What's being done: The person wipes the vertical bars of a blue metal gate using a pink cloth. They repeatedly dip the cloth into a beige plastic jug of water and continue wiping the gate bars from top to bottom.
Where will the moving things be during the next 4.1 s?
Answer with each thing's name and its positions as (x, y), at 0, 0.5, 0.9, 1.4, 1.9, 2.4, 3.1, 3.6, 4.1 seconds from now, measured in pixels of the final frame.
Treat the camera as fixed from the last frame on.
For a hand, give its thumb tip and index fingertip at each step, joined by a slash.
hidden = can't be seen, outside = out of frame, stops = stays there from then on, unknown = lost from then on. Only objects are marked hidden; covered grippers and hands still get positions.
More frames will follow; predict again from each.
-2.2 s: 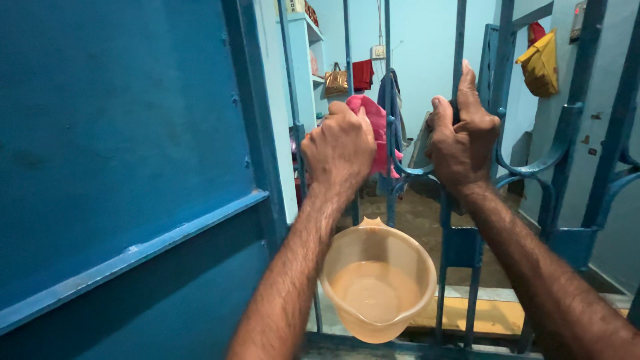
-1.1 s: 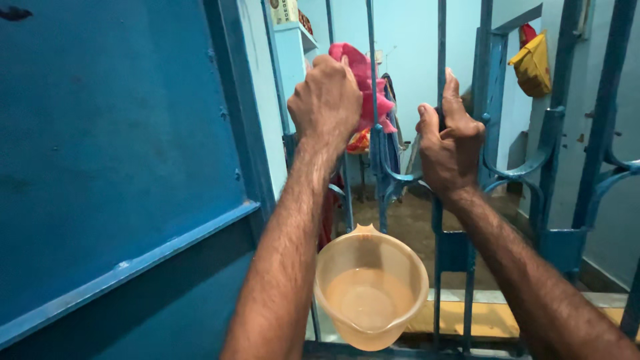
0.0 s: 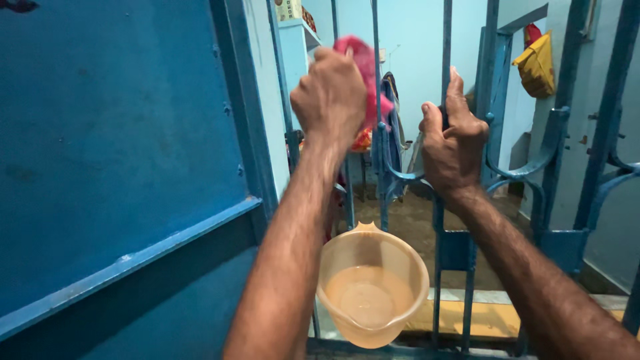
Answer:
pink cloth: (367, 78) (372, 38) (370, 66) (373, 122) (370, 113) (370, 51) (371, 82) (371, 129) (370, 102)
left hand: (345, 53)/(333, 74) (339, 2)/(326, 17) (347, 42)/(335, 63) (353, 101)/(342, 118) (352, 91)/(336, 106) (341, 14)/(326, 30) (345, 58)/(338, 75) (354, 108)/(340, 124) (349, 78)/(337, 95)

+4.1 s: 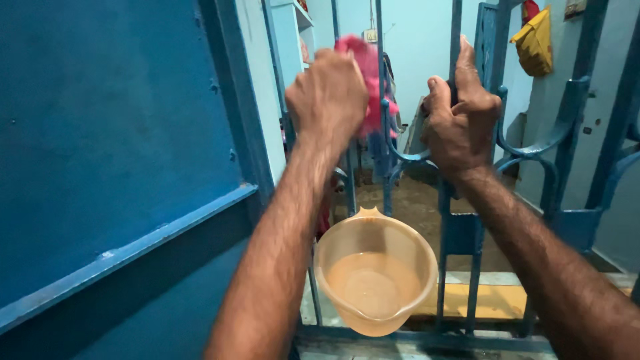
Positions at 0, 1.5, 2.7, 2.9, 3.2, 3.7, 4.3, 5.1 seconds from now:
pink cloth: (369, 82) (373, 107) (372, 51) (372, 82) (371, 106) (374, 106) (377, 19) (376, 74)
left hand: (347, 55)/(334, 75) (354, 91)/(338, 108) (344, 26)/(337, 54) (349, 56)/(338, 80) (354, 88)/(337, 107) (349, 83)/(340, 106) outside (351, 57)/(342, 76)

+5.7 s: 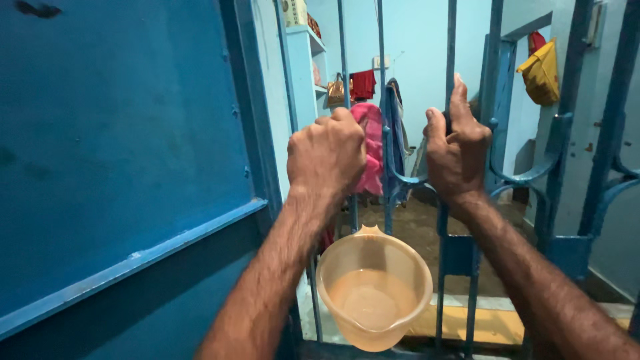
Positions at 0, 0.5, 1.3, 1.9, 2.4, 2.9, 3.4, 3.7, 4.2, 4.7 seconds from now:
pink cloth: (370, 145) (400, 54) (334, 25) (384, 57) (386, 91) (392, 63) (407, 71) (409, 68) (410, 111) (410, 129)
left hand: (358, 127)/(336, 131) (401, 58)/(367, 35) outside (387, 70)/(369, 57) (390, 109)/(371, 97) (389, 63)/(368, 63) (385, 16)/(367, 18) (386, 27)/(367, 29) (387, 92)/(372, 89) (389, 112)/(370, 100)

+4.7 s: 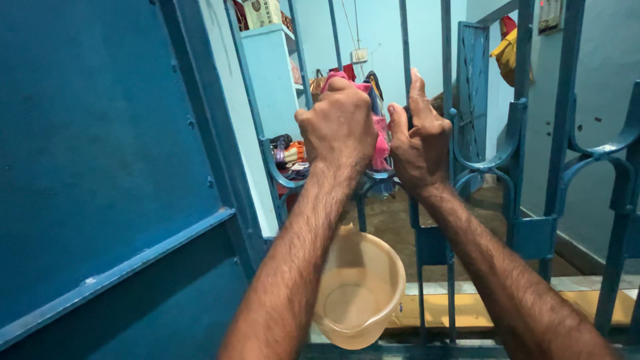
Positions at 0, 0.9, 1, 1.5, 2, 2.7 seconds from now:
pink cloth: (376, 120) (372, 61) (372, 64) (376, 109) (368, 123) (375, 80)
left hand: (354, 104)/(332, 93) (357, 14)/(340, 10) (362, 28)/(339, 16) (349, 81)/(337, 77) (360, 128)/(340, 118) (351, 39)/(328, 31)

